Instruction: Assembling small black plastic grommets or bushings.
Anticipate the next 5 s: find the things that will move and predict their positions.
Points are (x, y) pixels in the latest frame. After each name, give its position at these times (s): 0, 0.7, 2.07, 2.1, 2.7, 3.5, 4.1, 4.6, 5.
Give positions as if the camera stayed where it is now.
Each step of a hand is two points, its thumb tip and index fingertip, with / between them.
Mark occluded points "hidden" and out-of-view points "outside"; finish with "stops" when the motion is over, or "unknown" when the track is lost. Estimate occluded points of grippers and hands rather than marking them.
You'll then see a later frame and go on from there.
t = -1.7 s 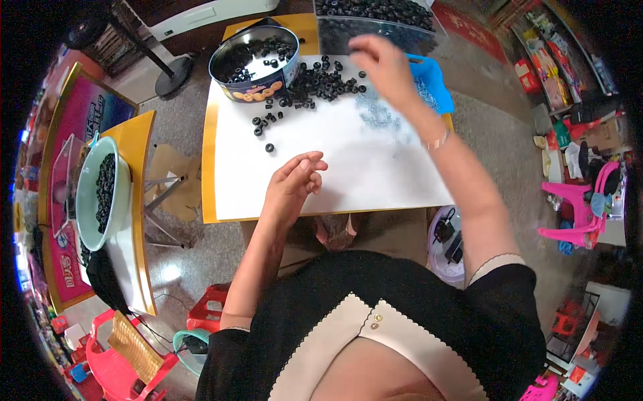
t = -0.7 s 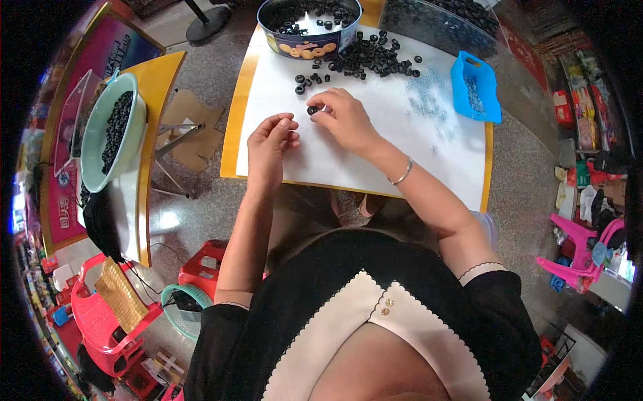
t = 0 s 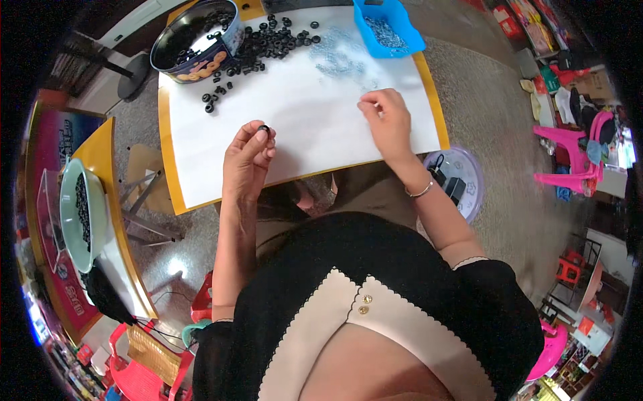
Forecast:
black plastic ring: (264, 129) (287, 127) hidden hidden (293, 133) (249, 132) (251, 117) (272, 121) (269, 124)
small black plastic bushing: (229, 85) (229, 85) (229, 85) (229, 85) (229, 85) (233, 83) (256, 107) (275, 120) hidden
left hand: (261, 132)/(262, 125) (284, 127)/(289, 121) (298, 130)/(304, 126) (298, 130)/(305, 126) (284, 134)/(292, 123) (243, 137)/(247, 123) (242, 123)/(248, 110) (264, 125)/(269, 113) (266, 126)/(271, 114)
right hand: (360, 106)/(362, 102) (364, 100)/(366, 96) (313, 128)/(307, 129) (314, 128)/(307, 129) (304, 131)/(302, 126) (237, 86)/(240, 80) (268, 108)/(261, 102) (287, 118)/(281, 113) (282, 124)/(280, 118)

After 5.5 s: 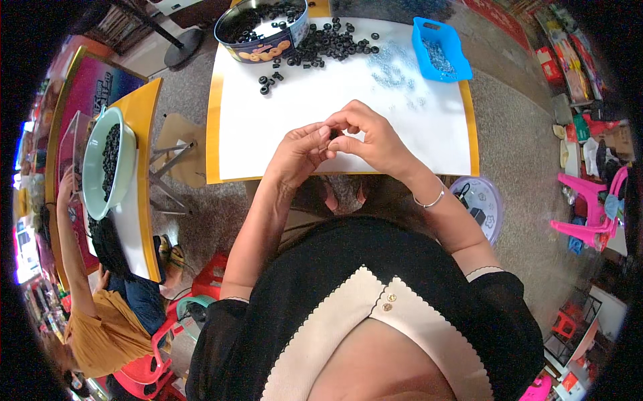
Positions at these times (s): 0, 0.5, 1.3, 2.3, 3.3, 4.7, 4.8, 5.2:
black plastic ring: (264, 90) (264, 90) (264, 90) (306, 110) (321, 124) stops
small black plastic bushing: hidden hidden hidden (309, 106) (341, 115) stops
left hand: (326, 127)/(338, 128) (326, 119)/(338, 119) (292, 113)/(303, 111) (310, 115)/(305, 107) (315, 127)/(319, 117) stops
right hand: (336, 141)/(332, 127) (334, 134)/(329, 118) outside (322, 108)/(321, 101) (376, 113)/(378, 106) (363, 117)/(360, 108) (355, 117)/(353, 108) (343, 122)/(339, 117)

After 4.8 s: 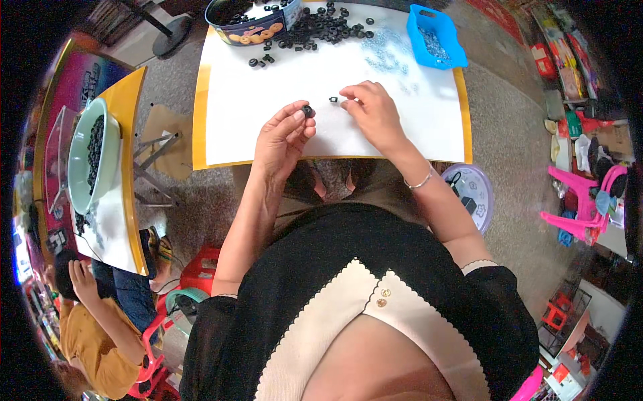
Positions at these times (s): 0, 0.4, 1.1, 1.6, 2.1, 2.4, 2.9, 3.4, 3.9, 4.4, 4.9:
black plastic ring: (307, 111) (312, 111) (323, 108) (325, 111) (327, 115) (330, 118) (347, 66) hidden hidden hidden hidden
small black plastic bushing: (261, 63) (261, 63) (261, 63) (261, 63) (261, 63) (261, 63) (261, 63) (261, 63) (261, 63) (303, 69) (364, 96)
left hand: (299, 113)/(305, 103) (303, 114)/(309, 105) (318, 111)/(322, 102) (320, 113)/(332, 110) (319, 108)/(334, 107) (323, 112)/(335, 112) (311, 103)/(325, 98) (287, 100)/(303, 95) (292, 99)/(310, 95) (289, 96)/(304, 90) (260, 72)/(262, 69)
right hand: (347, 102)/(345, 92) (335, 106)/(331, 101) (336, 112)/(336, 106) (329, 125)/(327, 111) (337, 121)/(333, 108) (337, 124)/(331, 111) (353, 74)/(349, 65) outside (276, 63)/(275, 57) (311, 74)/(309, 69) (367, 102)/(364, 95)

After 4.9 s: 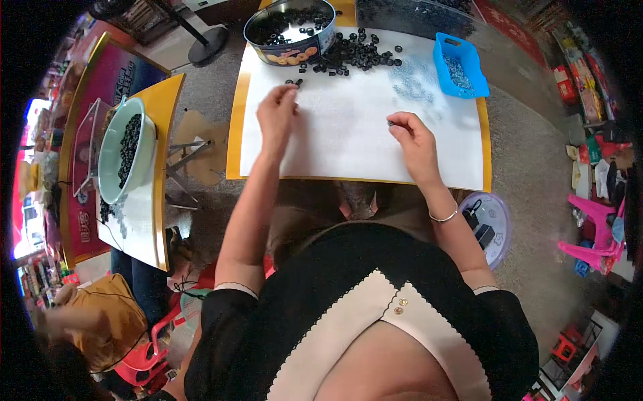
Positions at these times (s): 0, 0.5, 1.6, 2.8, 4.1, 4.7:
black plastic ring: (288, 82) (278, 82) (390, 137) (350, 146) (371, 147) (371, 157)
small black plastic bushing: (391, 123) (389, 134) hidden (388, 136) (375, 150) hidden
left hand: (295, 93)/(296, 90) (279, 84)/(277, 80) (381, 137)/(387, 128) (342, 147)/(350, 138) (365, 148)/(369, 140) (367, 160)/(371, 154)
right hand: (393, 129)/(391, 121) (389, 140)/(389, 133) (418, 133)/(414, 128) (406, 141)/(408, 134) (384, 153)/(386, 149) (377, 171)/(378, 165)

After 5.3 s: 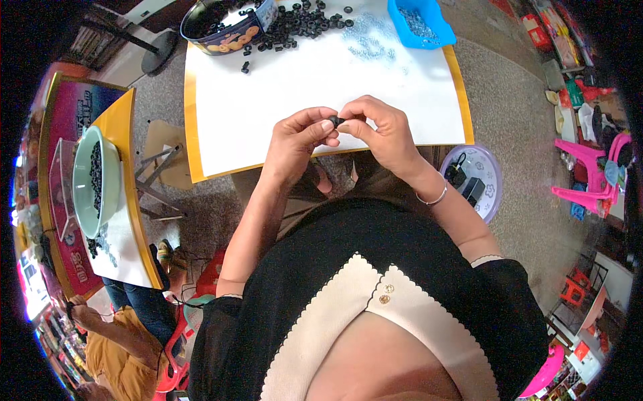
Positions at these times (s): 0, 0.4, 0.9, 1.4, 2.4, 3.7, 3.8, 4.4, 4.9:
black plastic ring: (335, 121) (333, 121) (332, 122) (331, 121) (331, 120) (287, 69) hidden hidden hidden
left hand: (328, 123)/(333, 113) (332, 123)/(339, 116) (326, 120)/(334, 112) (322, 119)/(331, 112) (324, 119)/(329, 109) (275, 62)/(292, 65) (249, 19)/(256, 22) outside (302, 55)/(305, 49)
right hand: (346, 128)/(346, 118) (341, 129)/(339, 119) (345, 124)/(338, 112) (342, 125)/(335, 114) (349, 124)/(346, 118) (354, 119)/(353, 114) (359, 120)/(358, 115) (389, 112)/(388, 108) (407, 76)/(411, 75)

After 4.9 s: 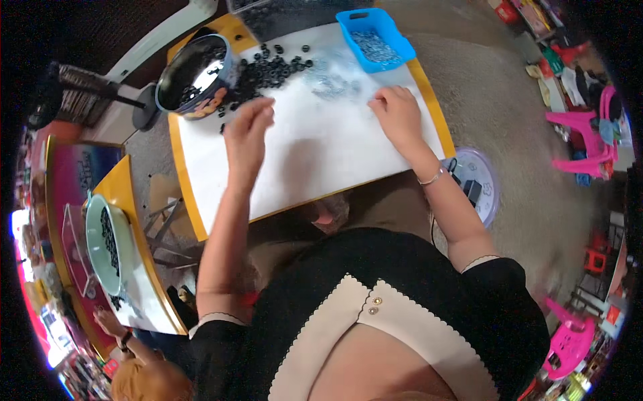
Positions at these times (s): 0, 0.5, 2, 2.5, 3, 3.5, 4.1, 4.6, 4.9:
black plastic ring: hidden hidden (291, 159) (266, 163) (252, 164) (246, 157) (276, 163) (281, 168) (286, 174)
small black plastic bushing: (225, 125) (225, 125) (225, 125) (225, 125) (228, 122) (254, 140) (280, 157) (286, 163) hidden
left hand: (269, 111)/(272, 102) (293, 49)/(295, 45) (289, 164)/(290, 151) (264, 169)/(266, 155) (246, 168)/(250, 159) (239, 162)/(243, 151) (270, 168)/(275, 155) (274, 171)/(280, 160) (278, 171)/(284, 160)
right hand: (377, 102)/(381, 101) (370, 106)/(367, 100) (299, 164)/(291, 157) (285, 165)/(285, 159) (231, 119)/(226, 117) (263, 145)/(251, 135) (288, 161)/(279, 152) (292, 166)/(281, 161) (292, 170)/(282, 167)

